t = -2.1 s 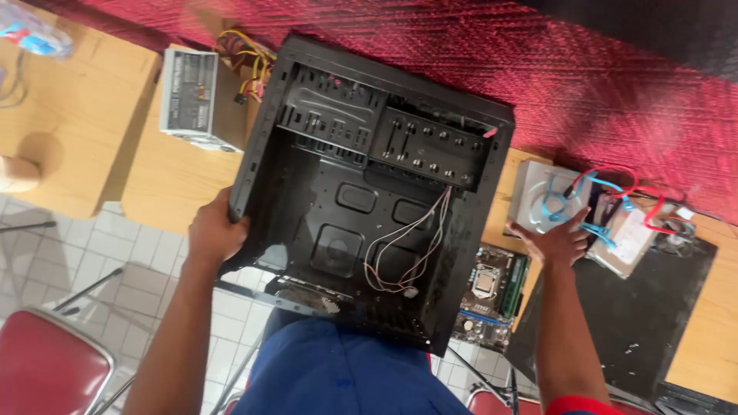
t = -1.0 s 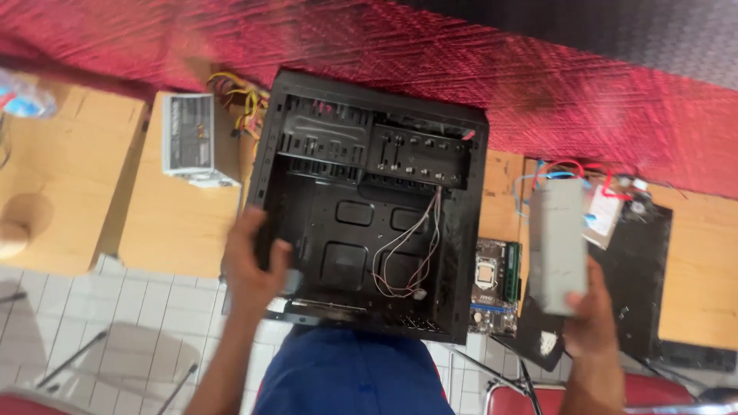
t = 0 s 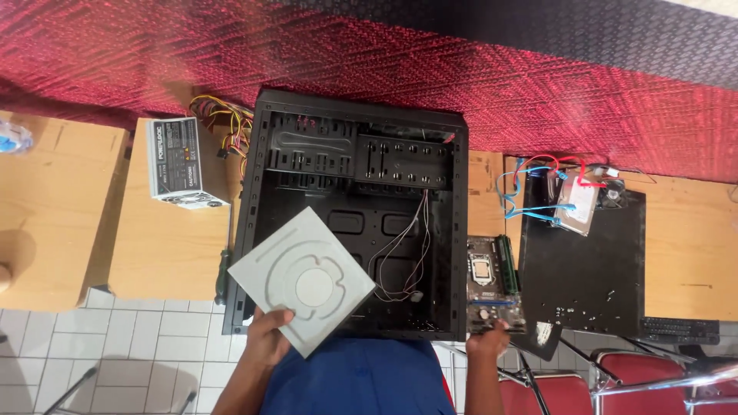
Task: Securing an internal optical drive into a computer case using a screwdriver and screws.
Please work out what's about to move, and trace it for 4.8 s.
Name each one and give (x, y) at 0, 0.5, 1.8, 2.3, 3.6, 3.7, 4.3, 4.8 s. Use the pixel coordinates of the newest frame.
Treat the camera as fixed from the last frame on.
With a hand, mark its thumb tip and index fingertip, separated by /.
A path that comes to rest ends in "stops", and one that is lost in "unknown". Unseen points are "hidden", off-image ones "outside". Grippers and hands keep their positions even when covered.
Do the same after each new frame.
grey optical drive: (302, 280) (300, 282) (277, 299) (310, 302) (512, 337) (534, 326) (542, 269) (479, 179)
black open computer case: (352, 219) (352, 219) (352, 219) (352, 219) (352, 219) (351, 223) (346, 236) (349, 254)
motherboard: (494, 284) (524, 289) (543, 273) stops
left hand: (292, 313)/(292, 273) (287, 312)/(293, 275) (258, 338)/(275, 298) (293, 338)/(297, 294) (254, 314)/(216, 304) (256, 318)/(230, 298) (240, 319)/(233, 304) (226, 310)/(180, 298)
right hand: (501, 321)/(498, 327) (511, 329)/(522, 340) (536, 322)/(556, 316) (417, 275)/(409, 273) (474, 304)/(449, 303) (493, 314)/(468, 297) (532, 254)/(491, 229) (506, 149)/(465, 146)

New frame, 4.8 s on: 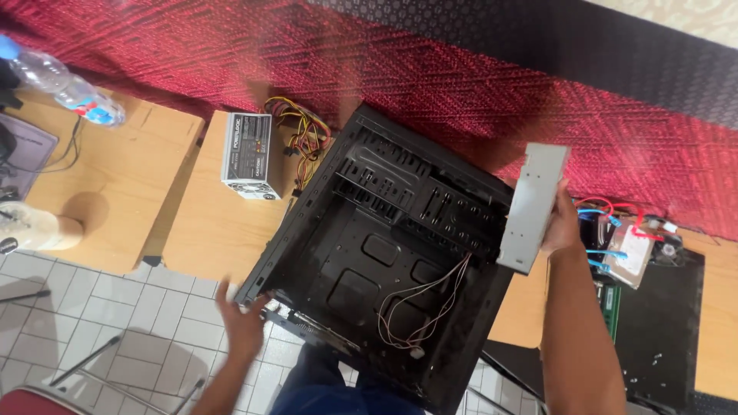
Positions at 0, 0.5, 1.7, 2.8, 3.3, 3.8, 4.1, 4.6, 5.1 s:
grey optical drive: (534, 209) (550, 225) (568, 364) (445, 274) (453, 306) (433, 320) (448, 302) (601, 236) (566, 239)
black open computer case: (386, 263) (382, 263) (400, 250) stops
left hand: (267, 295)/(228, 276) (308, 327)/(270, 293) (299, 249)/(298, 192) (451, 286)/(430, 232) (417, 312)/(402, 250) (401, 332)/(399, 282) (420, 322)/(412, 269) (311, 255)/(286, 202) (293, 254)/(291, 204)
right hand: (568, 181)/(522, 174) (577, 208)/(536, 196) (557, 373)/(524, 362) (475, 276)/(442, 278) (465, 278)/(436, 276) (481, 377)/(440, 302) (475, 326)/(483, 289) (614, 259)/(654, 242) (576, 258)/(592, 235)

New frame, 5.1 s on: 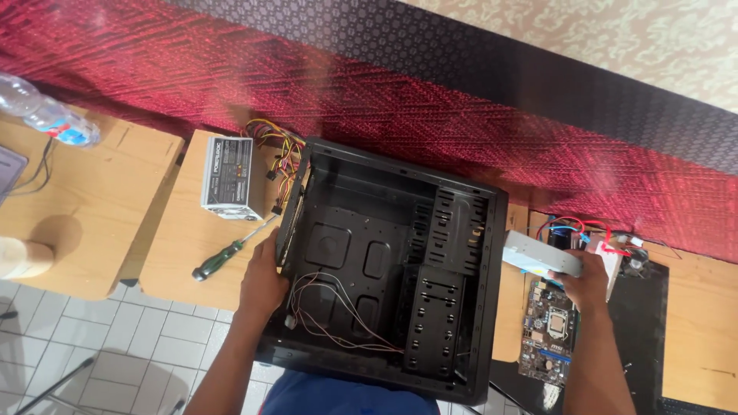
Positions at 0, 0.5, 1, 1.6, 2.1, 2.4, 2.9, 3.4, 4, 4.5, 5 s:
grey optical drive: (543, 256) (531, 250) (522, 251) (527, 246) (523, 248) (504, 244) (466, 232) (443, 221) stops
black open computer case: (384, 271) (377, 272) (368, 268) stops
left hand: (277, 279)/(275, 228) (273, 269)/(275, 224) (260, 272)/(270, 224) stops
right hand: (553, 274)/(567, 252) (539, 267)/(554, 244) (529, 268)/(543, 247) (535, 264)/(547, 241) (527, 266)/(542, 246) (508, 262)/(520, 237) (487, 254)/(494, 225) (477, 241)/(489, 225) (477, 242)/(495, 222) (473, 262)/(489, 245) (553, 337)/(570, 336)

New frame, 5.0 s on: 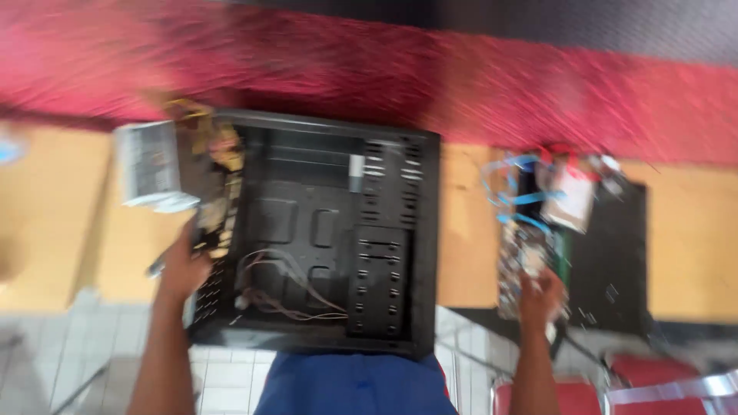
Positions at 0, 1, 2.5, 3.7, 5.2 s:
green-handled screwdriver: (160, 264) (174, 248) (132, 220) (113, 234) (336, 324)
left hand: (201, 258)/(197, 211) (162, 284)/(154, 263) (170, 225)/(158, 224) (159, 238)/(142, 233) (333, 330)/(341, 309)
right hand: (527, 273)/(544, 270) (408, 256)/(428, 217) (532, 330)/(532, 333) (593, 277)/(603, 269) (314, 343)/(312, 304)

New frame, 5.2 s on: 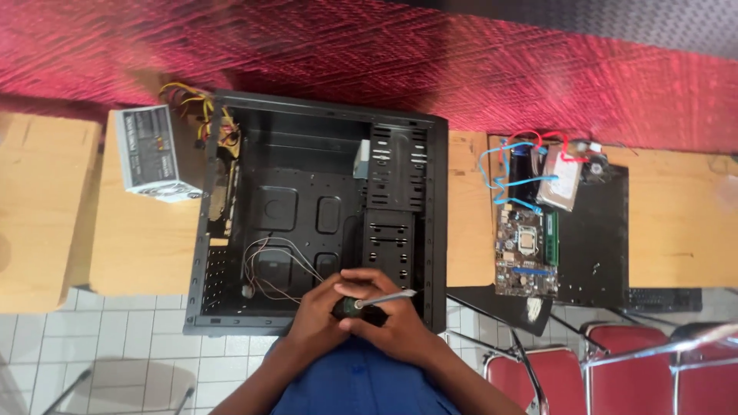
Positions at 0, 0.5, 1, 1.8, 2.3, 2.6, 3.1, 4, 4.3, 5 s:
motherboard: (527, 250) (527, 250) (527, 250) (527, 250) (527, 250) (524, 250) (501, 241) (486, 229) stops
green-handled screwdriver: (363, 303) (355, 318) (331, 295) (348, 290) (350, 289) (345, 291) (341, 288) (314, 291) stops
left hand: (355, 311)/(361, 291) (374, 313)/(363, 315) (367, 293)/(354, 297) (381, 287)/(368, 292) (381, 287)/(368, 292) (378, 287)/(366, 294) (372, 285)/(360, 291) (344, 279)/(334, 285) stops
right hand: (344, 322)/(338, 286) (372, 303)/(365, 304) (566, 277)/(576, 270) (564, 301)/(561, 292) (568, 302)/(566, 290) (560, 296)/(557, 282) (526, 293)/(527, 278) (574, 294)/(576, 291) (557, 293)/(563, 288) (554, 294)/(558, 287)

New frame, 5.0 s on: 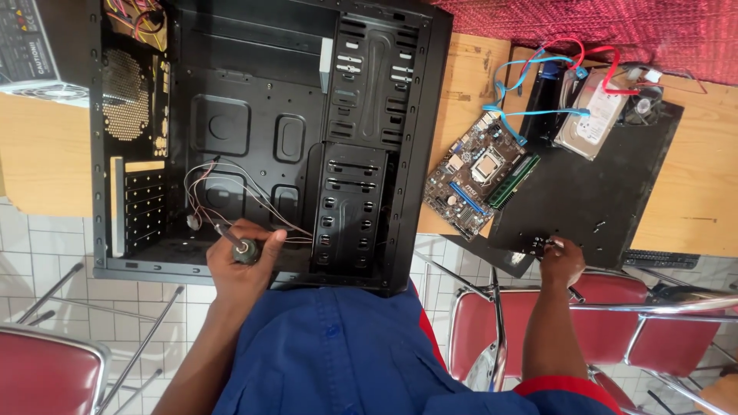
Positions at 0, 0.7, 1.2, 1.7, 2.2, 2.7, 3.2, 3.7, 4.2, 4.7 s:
green-handled screwdriver: (239, 246) (240, 247) (242, 248) (238, 248) (242, 248) (258, 240) (323, 288) (313, 247) (309, 236) (333, 251)
left hand: (283, 231)/(270, 238) (283, 233)/(271, 240) (286, 233)/(274, 240) (283, 233)/(272, 240) (287, 235)/(273, 242) (321, 249)/(311, 249) (341, 280)/(347, 256) (302, 255)/(308, 242) (313, 263)/(301, 267) (258, 219)/(259, 198)
right hand: (546, 245)/(553, 239) (540, 258)/(545, 253) (550, 247)/(553, 245) (535, 256)/(532, 253) (529, 253)/(533, 253) (524, 229)/(518, 230) (365, 256)/(360, 254) (285, 293)/(312, 235) (289, 258)/(299, 232) (326, 268)/(328, 238)

